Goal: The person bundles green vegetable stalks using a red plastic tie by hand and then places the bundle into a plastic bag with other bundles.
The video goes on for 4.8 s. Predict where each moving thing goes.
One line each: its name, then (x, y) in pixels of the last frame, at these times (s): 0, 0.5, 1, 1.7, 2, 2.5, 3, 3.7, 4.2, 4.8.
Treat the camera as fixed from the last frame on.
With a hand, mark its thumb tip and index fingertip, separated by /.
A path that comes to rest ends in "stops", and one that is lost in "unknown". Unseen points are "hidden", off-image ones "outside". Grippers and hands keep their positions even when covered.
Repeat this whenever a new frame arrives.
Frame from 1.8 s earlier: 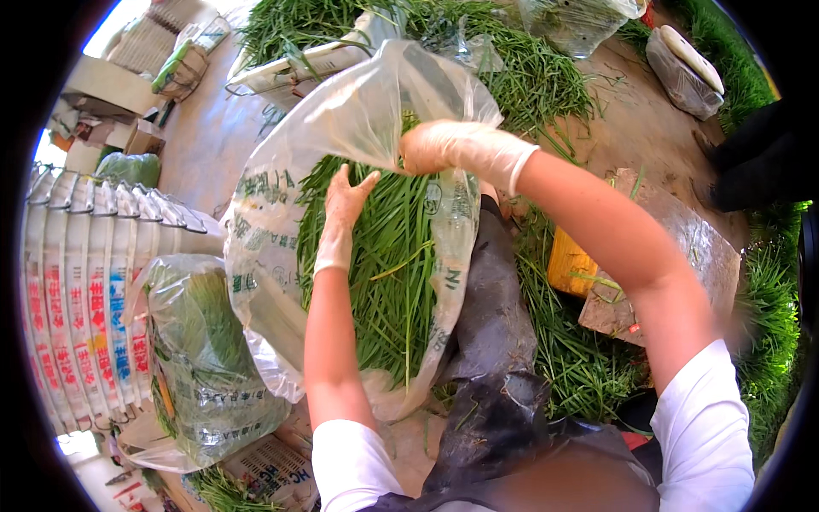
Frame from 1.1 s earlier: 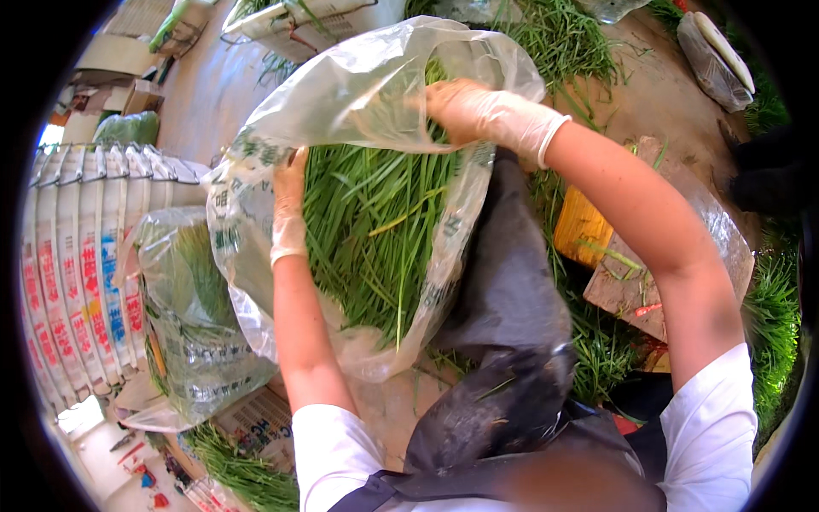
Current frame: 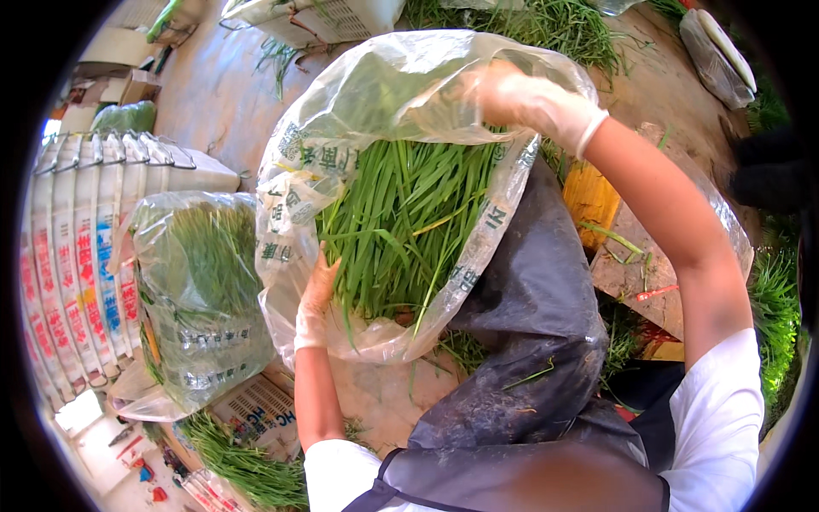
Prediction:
clear plastic bag with green print: (403, 192) (403, 152) (420, 146) (444, 144) (491, 163) (432, 136) (378, 249) stops
bunch of green chive stalks: hidden hidden hidden (482, 160) (388, 202) (401, 148) (384, 177) (252, 331) (210, 309) (126, 200)
left hand: (344, 255)/(330, 242) (347, 273)/(325, 246) (497, 152)/(462, 99) (511, 180)/(455, 117) (409, 215)/(398, 186) (411, 192)/(404, 168) (434, 222)/(423, 195) (207, 323)/(216, 276) (145, 289)/(107, 276) (49, 330)/(42, 259)
right hand: (476, 115)/(452, 98) (411, 60)/(411, 57) (479, 81)/(475, 74) (474, 91)/(475, 112) (457, 32)/(419, 61) (503, 28)/(508, 6) (421, 222)/(397, 118) (213, 367)/(127, 245) (426, 249)/(434, 239) (365, 329)/(392, 222)

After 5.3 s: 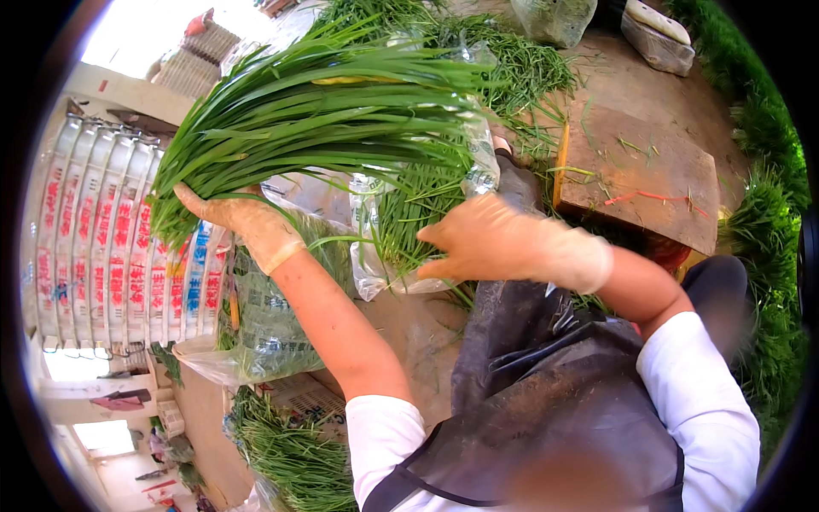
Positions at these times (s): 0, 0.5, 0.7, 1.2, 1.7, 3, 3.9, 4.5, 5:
bunch of green chive stalks: (307, 122) (406, 66) (532, 8) (517, 109) (559, 225) (541, 120) (525, 214) (689, 107) (699, 146)
left hand: (177, 178)/(191, 134) (165, 121)/(200, 51) (178, 37)/outside (329, 108)/(300, 79) (494, 202)/(422, 156) (360, 116)/(365, 78) (447, 177)/(473, 150) (655, 78)/(673, 70) (659, 121)/(675, 113)
right hand: (430, 267)/(444, 234) (464, 232)/(465, 194) (464, 160)/(469, 130) (647, 119)/(634, 116) (583, 44)/(576, 44) (628, 182)/(611, 171) (469, 90)/(481, 110) (698, 124)/(676, 83) (686, 160)/(685, 118)

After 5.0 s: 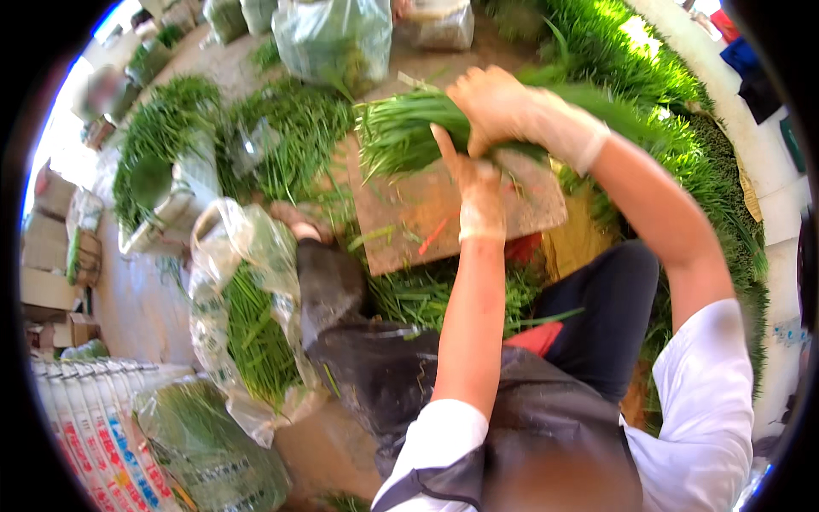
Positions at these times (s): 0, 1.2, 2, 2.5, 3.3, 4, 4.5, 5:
bunch of green chive stalks: (493, 122) (492, 214) (373, 395) (363, 405) (351, 407) hidden hidden hidden
left hand: (430, 127)/(452, 101) (491, 370)/(475, 341) (400, 480)/(379, 454) (375, 490)/(354, 463) (368, 499)/(375, 484) unknown
right hand: (482, 149)/(465, 100) (490, 339)/(495, 236) (399, 367)/(391, 357) (444, 292)/(444, 300) (406, 330)/(409, 336) (389, 364)/(397, 369) (418, 285)/(404, 289) (394, 348)/(394, 353)

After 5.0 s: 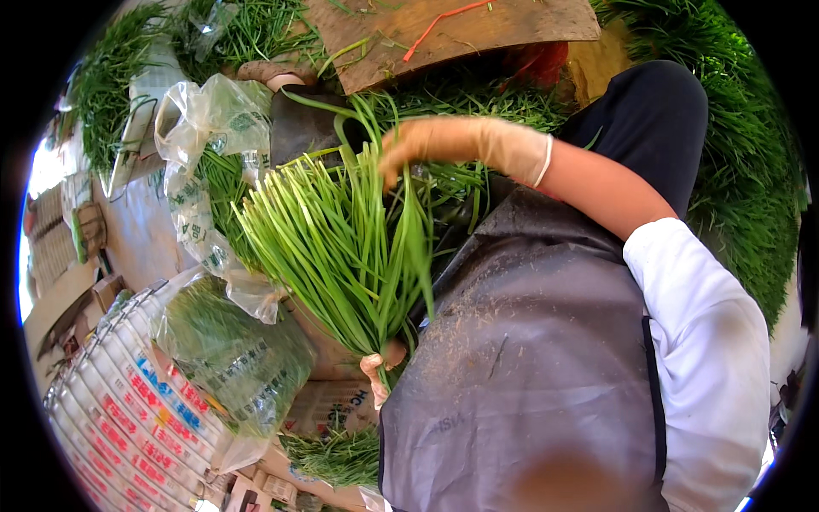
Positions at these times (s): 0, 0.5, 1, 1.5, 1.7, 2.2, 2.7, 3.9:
bunch of green chive stalks: hidden hidden hidden hidden hidden hidden (346, 250) (362, 244)
single green chive stalk: (369, 125) (369, 125) (369, 125) (412, 107) (411, 99) outside outside outside
right hand: (383, 176)/(387, 184) (438, 209)/(410, 193) (444, 207)/(422, 191) (397, 97)/(413, 95) (397, 76)/(398, 81) outside (349, 211)/(350, 198) (451, 87)/(449, 88)

